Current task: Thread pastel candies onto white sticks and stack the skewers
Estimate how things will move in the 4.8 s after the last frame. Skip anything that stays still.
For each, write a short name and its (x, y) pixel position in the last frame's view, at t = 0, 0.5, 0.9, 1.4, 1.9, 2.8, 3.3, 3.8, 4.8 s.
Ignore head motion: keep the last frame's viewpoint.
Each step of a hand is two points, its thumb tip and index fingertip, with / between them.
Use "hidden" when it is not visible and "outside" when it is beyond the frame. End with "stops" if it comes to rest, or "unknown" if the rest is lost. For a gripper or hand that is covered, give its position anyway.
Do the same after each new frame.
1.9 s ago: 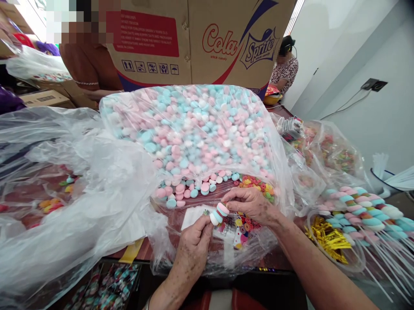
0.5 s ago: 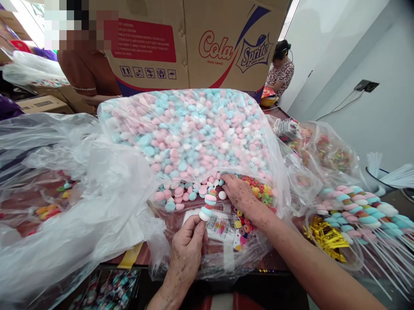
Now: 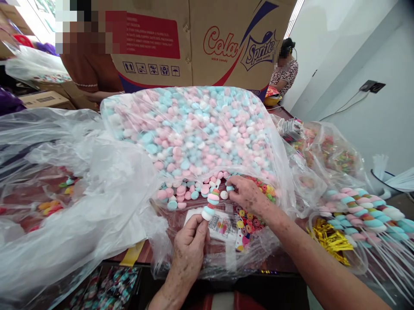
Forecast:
pastel candy skewer: (211, 205) (212, 205) (219, 208) (221, 208) (218, 206) (214, 203) stops
blue and white marshmallow: (230, 188) (232, 185) (235, 183) (231, 186) (224, 193) (218, 190) stops
right hand: (232, 191)/(226, 189) (225, 199)/(218, 195) (235, 185)/(230, 178) (232, 189)/(227, 180) (228, 195)/(217, 186) (252, 183)/(245, 182) (249, 192)/(246, 195) (241, 192)/(237, 196) (247, 186)/(240, 187)

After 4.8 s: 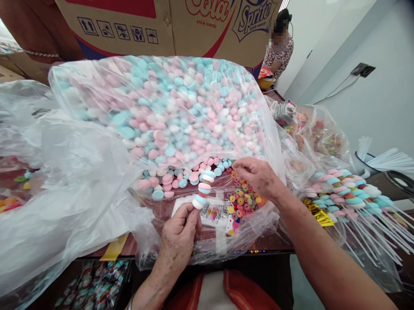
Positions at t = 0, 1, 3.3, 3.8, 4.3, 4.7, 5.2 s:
pastel candy skewer: (204, 189) (203, 189) (238, 166) (376, 171) (353, 174) stops
blue and white marshmallow: (208, 177) (208, 176) (244, 149) hidden hidden hidden hidden
red gummy ring: (234, 165) (266, 170) hidden hidden hidden hidden hidden
printed clear candy wrapper: (212, 213) (212, 213) (212, 213) (212, 213) (212, 213) (212, 213) (221, 208)
left hand: (198, 209)/(200, 218) (198, 208)/(199, 219) (258, 190)/(246, 184) unknown
right hand: (237, 172)/(229, 174) (264, 171)/(265, 172) (263, 198)/(253, 201) (391, 188)/(386, 198) (384, 203)/(377, 190) (298, 214)/(289, 202) (287, 215)/(280, 205)

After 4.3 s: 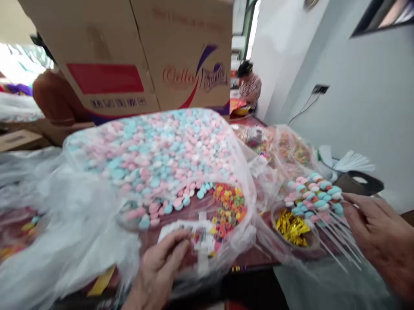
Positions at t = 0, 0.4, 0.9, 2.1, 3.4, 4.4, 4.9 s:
pastel candy skewer: (322, 184) (322, 184) (322, 184) (322, 184) (330, 187) (252, 222) (242, 231)
printed clear candy wrapper: (197, 236) (197, 236) (202, 238) (220, 225) (230, 217) (222, 229) (226, 237)
left hand: (188, 248)/(188, 245) (188, 245)/(192, 244) (196, 234)/(193, 242) (221, 223)/(217, 234) (231, 220)/(228, 231) (220, 226)/(216, 235) (227, 245)/(219, 249)
right hand: (342, 212)/(334, 199) (266, 235)/(256, 223) (257, 238)/(248, 227) (232, 217)/(230, 225) (336, 212)/(332, 215) (291, 224)/(276, 219) (272, 223)/(266, 228)

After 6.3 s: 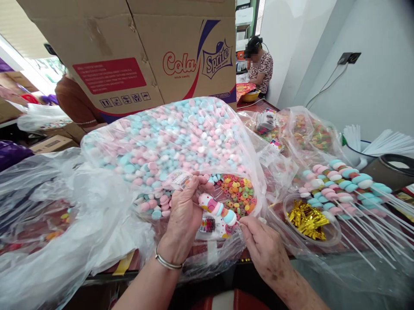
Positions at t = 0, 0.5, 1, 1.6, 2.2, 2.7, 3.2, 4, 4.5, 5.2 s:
pastel candy skewer: (217, 208) (217, 206) (216, 207) (222, 205) (221, 197) (219, 205) stops
printed clear candy wrapper: (193, 191) (201, 191) (203, 191) (207, 193) (214, 187) (203, 183) (204, 182) (202, 192) stops
left hand: (199, 175)/(199, 176) (209, 174)/(206, 174) (211, 178)/(205, 174) (214, 179)/(210, 180) (228, 189)/(229, 192) (211, 176)/(214, 175) (214, 179)/(218, 181) (202, 177)/(206, 180) (207, 178)/(210, 184) (204, 175)/(210, 181)
right hand: (245, 226)/(238, 228) (242, 230)/(233, 223) (230, 224)/(230, 239) (242, 226)/(235, 223) (235, 219)/(234, 231) (232, 223)/(232, 236) (232, 219)/(232, 233) (242, 224)/(235, 226) (239, 223)/(238, 238) (235, 220)/(236, 235)

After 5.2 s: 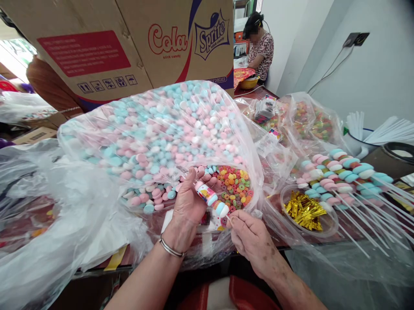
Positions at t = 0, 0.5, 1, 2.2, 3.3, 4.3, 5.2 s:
pastel candy skewer: (212, 199) (212, 202) (209, 198) (207, 199) (205, 193) (197, 198) (216, 208)
printed clear candy wrapper: (197, 186) (197, 190) (203, 191) (205, 197) (205, 193) (197, 198) (216, 208)
left hand: (196, 167)/(203, 173) (195, 171)/(198, 175) (208, 173)/(206, 183) (211, 178)/(207, 184) (213, 175)/(208, 182) unknown
right hand: (229, 215)/(230, 229) (234, 221)/(229, 225) (228, 216)/(224, 223) (230, 216)/(224, 217) (231, 212)/(225, 216) (231, 197)/(227, 207) (246, 216)/(257, 229)

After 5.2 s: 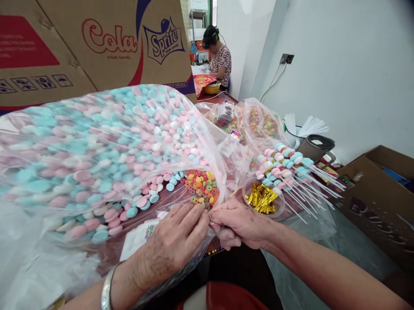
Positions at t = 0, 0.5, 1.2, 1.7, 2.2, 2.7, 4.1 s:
pastel candy skewer: (178, 219) (191, 222) (196, 223) (214, 225) (197, 223) (190, 225) (191, 229)
printed clear candy wrapper: (178, 219) (191, 222) (196, 223) (214, 225) (197, 223) (190, 225) (191, 229)
gold twist tie: hidden hidden (258, 184) (229, 194) (214, 206) (205, 197) hidden
left hand: (200, 228)/(212, 220) (205, 199)/(201, 208) (209, 206)/(205, 213) (229, 214)/(227, 225) (209, 203)/(204, 210) (207, 197)/(201, 201) (212, 215)/(211, 216)
right hand: (208, 220)/(219, 230) (257, 196)/(254, 202) (263, 184)/(256, 186) (233, 195)/(235, 206) (221, 210)/(218, 220) (210, 211)/(205, 204) (210, 209)/(209, 209)

